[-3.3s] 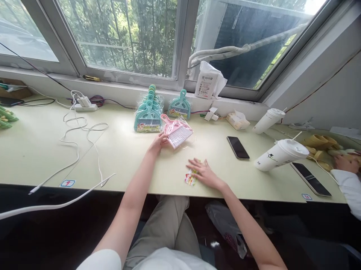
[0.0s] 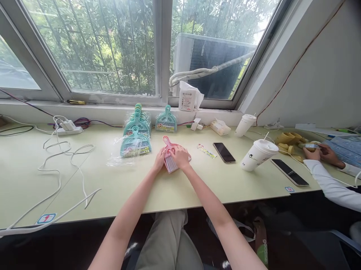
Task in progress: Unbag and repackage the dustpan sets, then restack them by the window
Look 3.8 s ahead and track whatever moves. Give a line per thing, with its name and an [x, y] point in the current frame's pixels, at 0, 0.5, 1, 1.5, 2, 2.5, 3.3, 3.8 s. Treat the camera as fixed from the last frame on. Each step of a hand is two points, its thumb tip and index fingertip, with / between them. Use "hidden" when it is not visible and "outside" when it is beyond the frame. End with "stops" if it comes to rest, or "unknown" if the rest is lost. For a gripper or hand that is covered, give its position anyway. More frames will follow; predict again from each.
pink dustpan: [173, 157] [171, 157] [176, 157] [170, 157] [171, 159] [172, 158] [185, 165] [188, 165]
pink hand brush with white bristles: [172, 160] [172, 158] [179, 159] [199, 163] [197, 160] [196, 161] [189, 164] [190, 164]
left hand: [166, 149]/[168, 146] [164, 149]/[167, 144] [168, 151]/[171, 145] [158, 154]/[160, 151] [157, 151]/[159, 150] [158, 151]/[160, 152] [179, 161]/[176, 165] [174, 159]/[178, 155]
right hand: [171, 150]/[173, 150] [168, 149]/[171, 149] [178, 147]/[180, 149] [196, 154]/[197, 152] [208, 148]/[206, 148] [195, 156]/[196, 155] [186, 157]/[188, 156] [184, 159]/[185, 159]

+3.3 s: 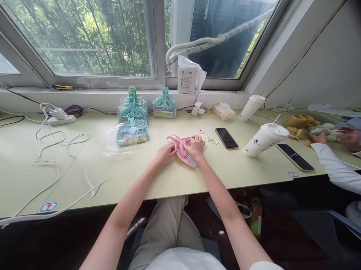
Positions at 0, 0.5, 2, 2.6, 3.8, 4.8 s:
pink dustpan: [184, 152] [187, 153] [183, 141] [180, 139] [168, 136] [170, 138]
pink hand brush with white bristles: [188, 151] [189, 151] [184, 139] [182, 138] [169, 139] [172, 140]
colorful paper label card: [209, 139] [209, 139] [209, 139] [209, 139] [196, 139] [194, 134]
left hand: [178, 149]/[175, 152] [172, 147]/[176, 143] [169, 139]/[174, 137] [171, 139]/[173, 140] [162, 135]/[160, 131] [165, 137]/[163, 132]
right hand: [185, 144]/[187, 143] [183, 146]/[184, 146] [175, 137]/[176, 138] [174, 137]/[175, 137] [187, 138]/[186, 137] [193, 133]/[193, 126]

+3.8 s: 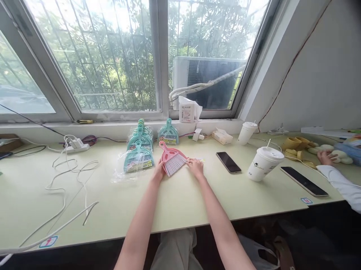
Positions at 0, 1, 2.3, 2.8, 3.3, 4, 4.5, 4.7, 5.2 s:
pink dustpan: [172, 159] [174, 161] [172, 157] [174, 156] [180, 155] [169, 169] [170, 167] [169, 170] [172, 162]
pink hand brush with white bristles: [174, 162] [176, 164] [173, 159] [174, 157] [180, 156] [171, 168] [171, 167] [170, 170] [173, 162]
colorful paper label card: [198, 162] [193, 156] [176, 162] [177, 162] [182, 161] [176, 170] [175, 169] [174, 171] [176, 165]
clear plastic bag: [127, 169] [127, 169] [127, 169] [127, 169] [134, 167] [140, 163] [144, 161] [151, 156] [156, 150]
left hand: [167, 158]/[165, 154] [170, 161]/[168, 156] [171, 164]/[168, 154] [169, 160]/[168, 153] [144, 166]/[141, 159] [149, 164]/[151, 162] [152, 159]/[154, 158] [159, 159]/[159, 157] [150, 153]/[146, 151]
right hand: [190, 161]/[190, 160] [195, 156]/[195, 150] [183, 161]/[185, 156] [178, 162]/[178, 161] [183, 161]/[184, 159] [178, 168]/[176, 166] [176, 167]/[175, 166] [175, 169]/[173, 167] [179, 166]/[177, 163]

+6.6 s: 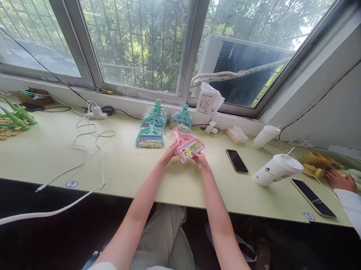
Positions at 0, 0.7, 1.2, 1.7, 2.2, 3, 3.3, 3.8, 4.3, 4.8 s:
pink dustpan: [188, 145] [192, 142] [191, 141] [188, 141] [191, 142] [190, 140] [191, 140] [190, 141] [178, 141] [180, 146]
pink hand brush with white bristles: [188, 146] [192, 143] [191, 142] [189, 143] [191, 144] [191, 141] [191, 141] [191, 142] [179, 142] [180, 147]
colorful paper label card: [191, 149] [193, 148] [193, 147] [190, 148] [192, 149] [191, 147] [192, 146] [191, 148] [180, 147] [180, 151]
clear plastic bag: [184, 143] [191, 143] [190, 143] [188, 143] [191, 144] [190, 141] [191, 141] [191, 143] [180, 145] [181, 147]
left hand: [180, 143]/[182, 141] [186, 148]/[190, 148] [185, 147]/[185, 142] [183, 149]/[184, 143] [183, 150]/[184, 145] [182, 149]/[184, 145] [184, 149]/[185, 146] [185, 150]/[184, 139] [174, 147]/[174, 142] [173, 149]/[173, 147]

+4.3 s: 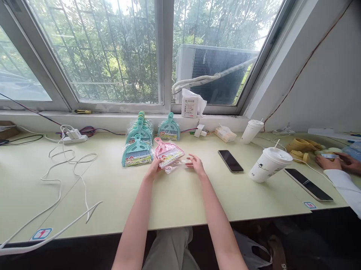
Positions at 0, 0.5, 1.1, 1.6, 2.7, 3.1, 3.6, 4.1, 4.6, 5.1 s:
pink dustpan: [168, 154] [170, 158] [168, 157] [174, 154] [177, 156] [181, 152] [181, 152] [177, 144] [170, 131] [169, 129]
pink hand brush with white bristles: [169, 154] [171, 159] [168, 158] [175, 155] [178, 158] [181, 153] [181, 154] [177, 145] [170, 132] [169, 131]
colorful paper label card: [171, 159] [171, 164] [168, 163] [176, 161] [177, 164] [181, 159] [181, 160] [177, 150] [170, 137] [169, 136]
clear plastic bag: [170, 158] [171, 160] [168, 159] [175, 157] [177, 159] [181, 154] [181, 154] [177, 146] [170, 132] [169, 131]
left hand: [165, 161]/[164, 154] [163, 163]/[164, 160] [161, 162]/[162, 159] [171, 162]/[172, 159] [173, 164]/[172, 153] [172, 159]/[173, 156] [170, 159]/[169, 162] [167, 150]/[167, 149] [161, 137]/[161, 135] [160, 136]/[160, 133]
right hand: [190, 159]/[187, 154] [183, 161]/[182, 155] [181, 159]/[180, 156] [188, 156]/[186, 157] [188, 160]/[191, 152] [190, 160]/[192, 155] [192, 158]/[194, 157] [186, 154]/[188, 148] [181, 138]/[181, 132] [180, 137]/[180, 130]

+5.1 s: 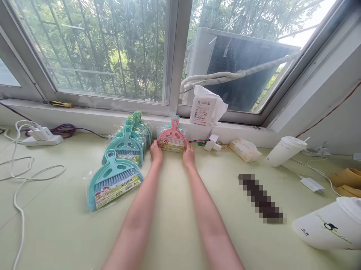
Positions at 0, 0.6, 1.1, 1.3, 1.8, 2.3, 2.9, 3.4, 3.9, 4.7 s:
pink dustpan: [172, 138] [184, 147] [187, 146] [190, 145] [189, 145] [176, 148] [176, 149] [176, 142] [176, 145] [177, 146]
pink hand brush with white bristles: [172, 140] [184, 149] [187, 148] [190, 147] [189, 147] [176, 150] [176, 151] [176, 145] [176, 148] [177, 148]
colorful paper label card: [171, 146] [183, 156] [186, 155] [188, 154] [187, 153] [176, 157] [175, 159] [175, 152] [175, 155] [175, 156]
clear plastic bag: [172, 140] [184, 149] [187, 148] [190, 148] [189, 147] [176, 150] [176, 151] [176, 145] [176, 148] [177, 148]
left hand: [159, 146]/[160, 142] [159, 153]/[162, 148] [154, 154]/[160, 149] [156, 153]/[160, 149] [161, 149]/[159, 151] [163, 150]/[162, 148] [163, 150]/[162, 148] [167, 148]/[162, 138] [167, 152]/[162, 138] [168, 152]/[167, 145]
right hand: [186, 149]/[186, 140] [198, 154]/[198, 151] [200, 155]/[201, 152] [202, 156]/[203, 152] [201, 155]/[202, 151] [184, 156]/[188, 148] [185, 157]/[189, 149] [185, 151]/[192, 145] [182, 166]/[186, 149] [185, 161]/[184, 162]

